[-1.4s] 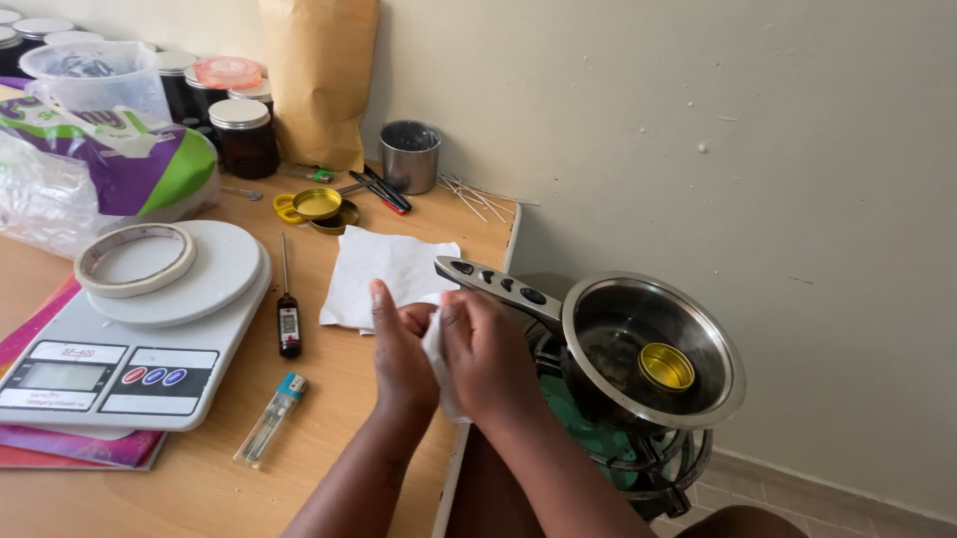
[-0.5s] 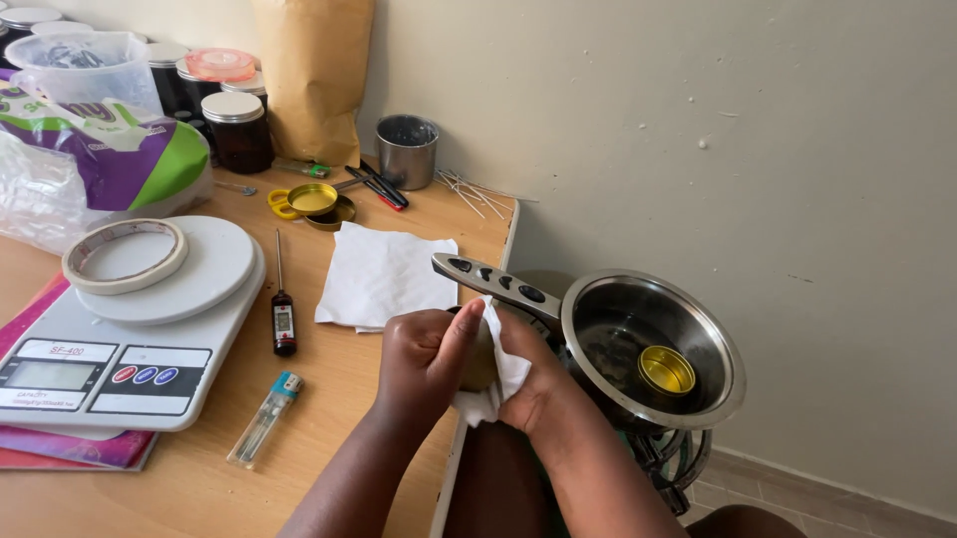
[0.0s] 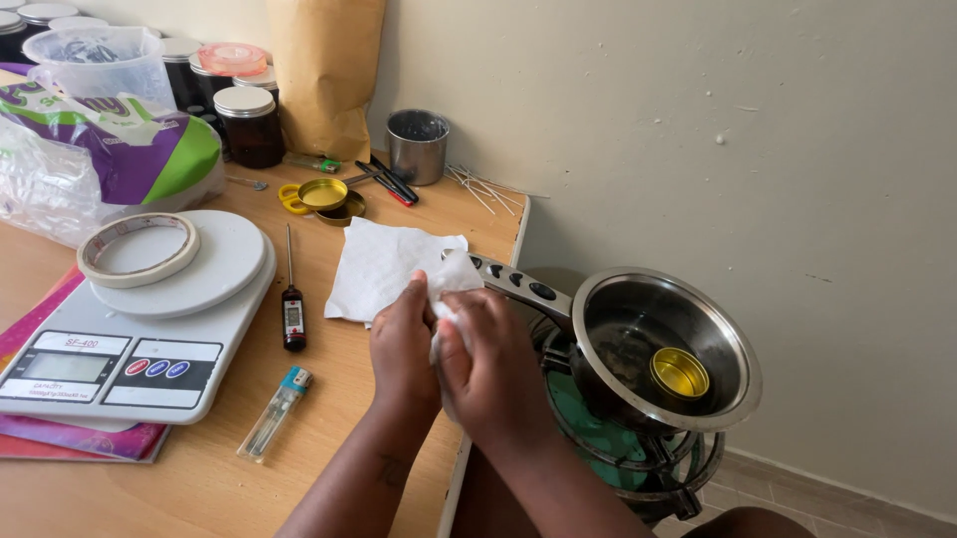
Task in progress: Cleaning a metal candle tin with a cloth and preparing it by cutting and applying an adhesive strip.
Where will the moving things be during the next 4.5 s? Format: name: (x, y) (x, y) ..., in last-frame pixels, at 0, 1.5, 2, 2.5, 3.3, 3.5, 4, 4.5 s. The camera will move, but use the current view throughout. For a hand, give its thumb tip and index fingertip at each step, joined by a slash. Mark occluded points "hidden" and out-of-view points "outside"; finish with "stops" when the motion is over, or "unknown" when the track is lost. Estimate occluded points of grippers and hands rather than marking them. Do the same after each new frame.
small gold metal candle tin: hidden (465, 365) hidden hidden (500, 373) (497, 369) (490, 357) (461, 343)
crumpled white wiping cloth: (450, 291) (482, 343) (471, 293) (446, 305) (494, 298) (469, 291) (527, 368) (510, 284)
left hand: (420, 277)/(413, 328) (436, 292)/(446, 375) (447, 282)/(446, 359) (401, 276)/(416, 341) (523, 337)/(478, 383) (434, 289)/(439, 367) (501, 346)/(459, 370) (405, 296)/(451, 298)
right hand: (447, 323)/(445, 298) (466, 288)/(460, 310) (479, 281)/(466, 296) (456, 329)/(447, 287) (477, 283)/(479, 306) (479, 287)/(469, 311) (493, 311)/(476, 330) (517, 291)/(510, 298)

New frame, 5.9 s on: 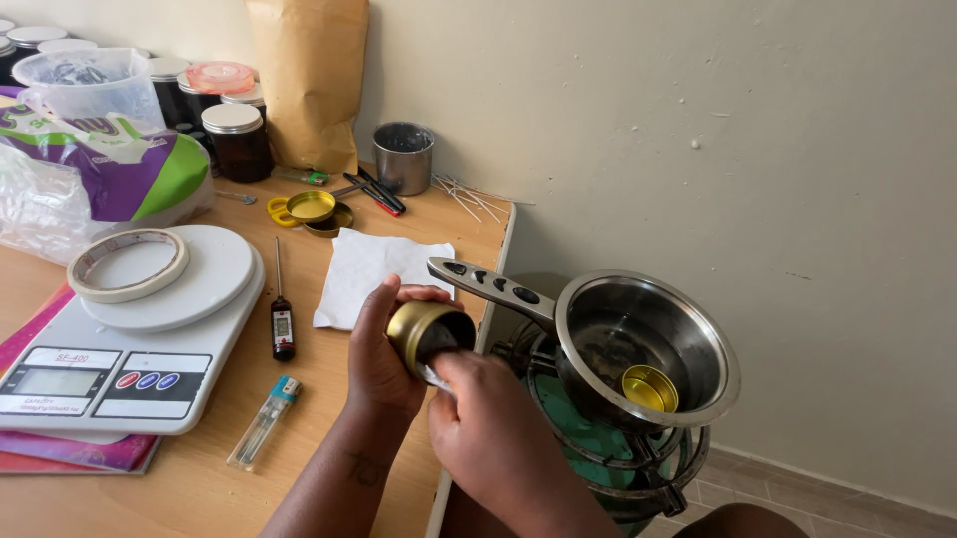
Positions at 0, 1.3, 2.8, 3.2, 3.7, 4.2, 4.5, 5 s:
small gold metal candle tin: (429, 338) (350, 307) (616, 344) (619, 328) (675, 366) stops
crumpled white wiping cloth: (437, 374) (426, 314) (361, 281) (361, 281) (361, 281) (374, 286) (408, 311) (405, 313)
left hand: (398, 279)/(432, 301) (287, 273)/(336, 273) (402, 297)/(435, 309) (395, 294)/(431, 306) (364, 299)/(303, 280) (351, 289)/(339, 274) (374, 295)/(374, 281) (359, 259)/(375, 291)
right hand: (455, 395)/(448, 402) (439, 340)/(443, 319) (626, 326)/(622, 329) (625, 332)/(615, 344) (648, 315)/(638, 311) (493, 319)/(491, 305) (441, 340)/(444, 327) (457, 354)/(463, 355)

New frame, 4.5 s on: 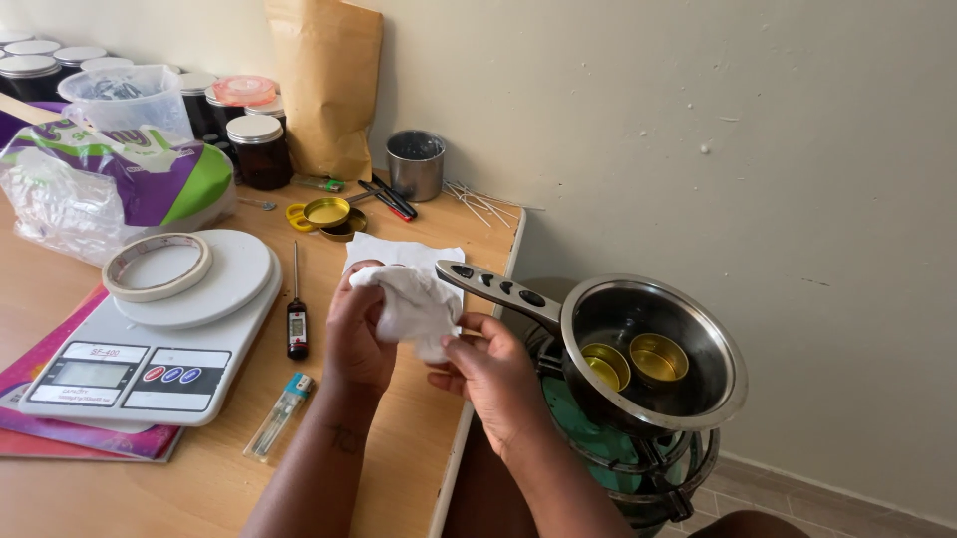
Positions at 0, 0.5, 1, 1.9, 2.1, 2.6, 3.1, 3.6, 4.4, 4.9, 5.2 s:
small gold metal candle tin: (603, 366) (603, 366) (603, 366) (603, 366) (603, 366) (603, 366) (603, 366) (603, 366) (603, 366) (603, 366) (641, 367)
crumpled white wiping cloth: (411, 306) (409, 309) (435, 324) (442, 356) (433, 334) (455, 340) (476, 324) (465, 330) (465, 324) (404, 288) (402, 289)
left hand: (381, 293)/(382, 279) (368, 258)/(384, 289) (424, 328)/(440, 308) (437, 329)/(424, 317) (426, 306)/(418, 304) (458, 321)/(468, 297) (450, 305)/(420, 306) (471, 317)/(480, 317) (452, 285)/(501, 305) (427, 279)/(438, 291) (423, 277)/(436, 299)
right hand: (445, 337)/(448, 324) (461, 351)/(467, 352) (479, 324)/(451, 324) (502, 356)/(483, 317) (497, 345)/(498, 316) (461, 335)/(453, 339) (493, 322)/(497, 315) (490, 327)/(498, 336) (478, 327)/(484, 314) (643, 328)/(641, 342) (646, 370)/(660, 391)

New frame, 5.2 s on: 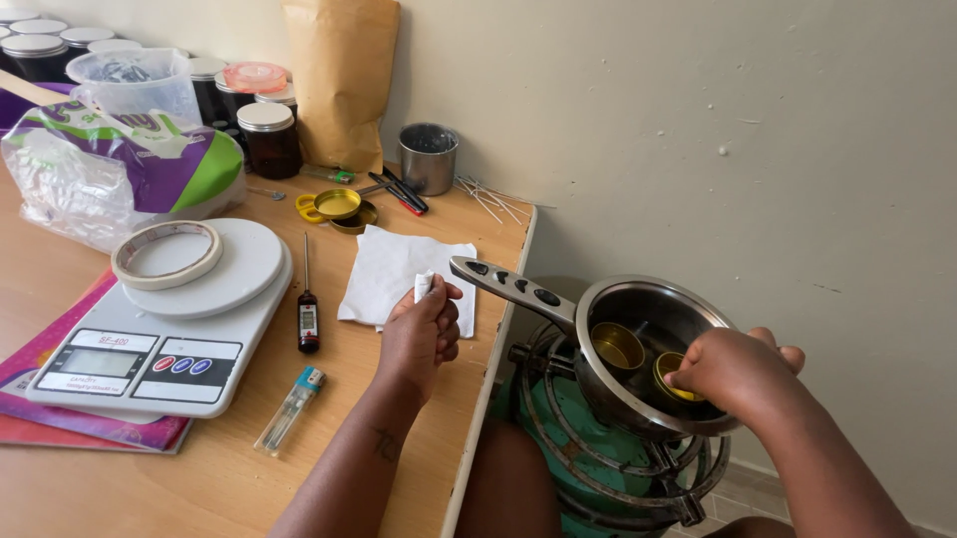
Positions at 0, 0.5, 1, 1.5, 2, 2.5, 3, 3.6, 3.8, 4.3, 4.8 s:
small gold metal candle tin: (677, 377) (672, 378) (677, 323) (692, 283) (688, 307) (626, 305) (451, 301) (436, 304) (448, 310) (423, 316) (424, 326)
crumpled white wiping cloth: (423, 287) (424, 286) (424, 285) (444, 294) (463, 304) (455, 311) (452, 339) (471, 341) (485, 345) (492, 314) (446, 298)
left hand: (440, 275)/(454, 297) (441, 275)/(454, 298) (441, 273)/(452, 296) (436, 286)/(435, 280) (467, 294)/(439, 304) (423, 266)/(449, 273) (409, 280)/(451, 300) (429, 275)/(447, 281) (442, 285)/(448, 280) (387, 286)/(407, 292) (412, 288)/(433, 301)
right hand: (663, 375)/(678, 398) (689, 358)/(680, 371) (717, 317)/(710, 312) (738, 284)/(724, 287) (725, 302)/(717, 296) (655, 301)/(647, 314) (470, 329)/(477, 331) (434, 359)/(491, 303) (450, 350)/(468, 317) (508, 340)/(504, 285) (460, 318)/(452, 277)

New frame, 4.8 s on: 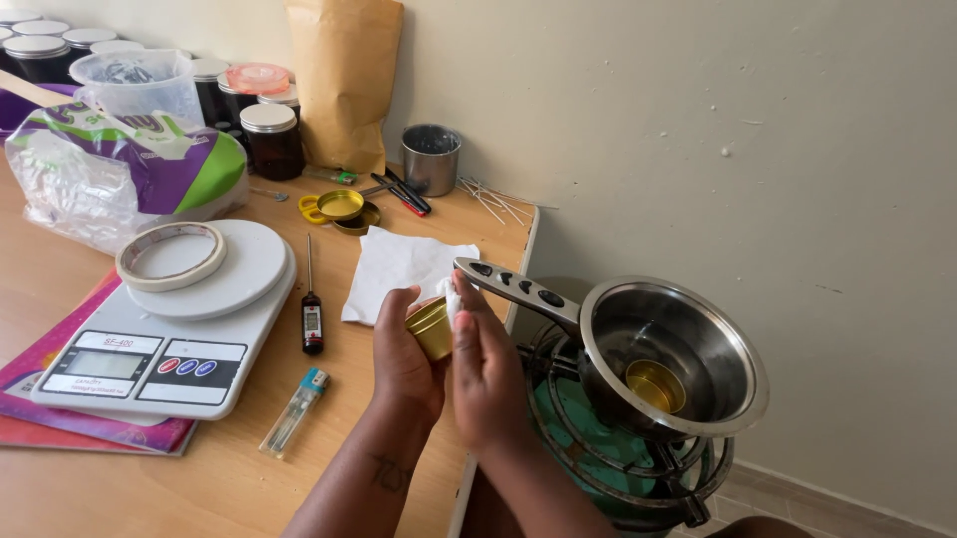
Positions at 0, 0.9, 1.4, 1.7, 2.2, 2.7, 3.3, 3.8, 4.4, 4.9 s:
small gold metal candle tin: (432, 327) (445, 334) (434, 318) (439, 325) (448, 338) (466, 324) (451, 315) (447, 323) (418, 320) (475, 325)
crumpled white wiping cloth: (452, 299) (457, 286) (462, 293) (417, 323) (471, 301) (464, 334) (454, 376) (483, 286) (513, 319) (473, 361)
left hand: (417, 290)/(437, 302) (400, 270)/(452, 300) (384, 279)/(441, 296) (373, 292)/(423, 281) (386, 272)/(422, 284) (428, 285)/(475, 300) (431, 283)/(471, 288) (409, 277)/(459, 286) (374, 277)/(430, 274) (374, 271)/(450, 260)
right hand: (465, 319)/(457, 278) (486, 298)/(457, 300) (464, 315)/(471, 262) (414, 360)/(400, 301) (401, 363)/(433, 312) (416, 333)/(438, 330) (433, 311)/(448, 377) (498, 306)/(484, 270) (533, 333)/(523, 301) (483, 311)/(488, 282)

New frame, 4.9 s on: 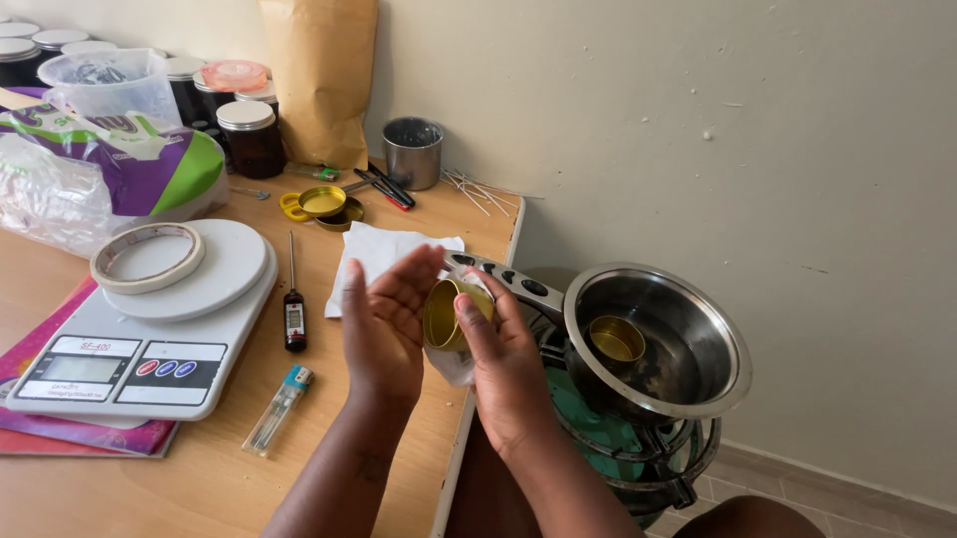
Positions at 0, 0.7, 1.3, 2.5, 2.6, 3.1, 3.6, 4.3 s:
small gold metal candle tin: (456, 315) (452, 334) hidden (402, 322) (395, 312) (406, 309) (429, 312) (414, 302)
crumpled white wiping cloth: (455, 351) (469, 293) (424, 308) (416, 332) (407, 324) (412, 312) (464, 325) (424, 309)
left hand: (351, 264)/(429, 250) (406, 280)/(456, 291) (398, 274)/(435, 281) (374, 272)/(391, 294) (356, 267)/(385, 283) (382, 267)/(402, 283) (417, 273)/(440, 295) (393, 269)/(422, 284)
right hand: (463, 301)/(468, 271) (477, 312)/(465, 292) (429, 358)/(428, 323) (420, 391)/(407, 350) (423, 369)/(402, 336) (420, 397)/(383, 326) (427, 374)/(418, 356) (404, 379)/(407, 299)

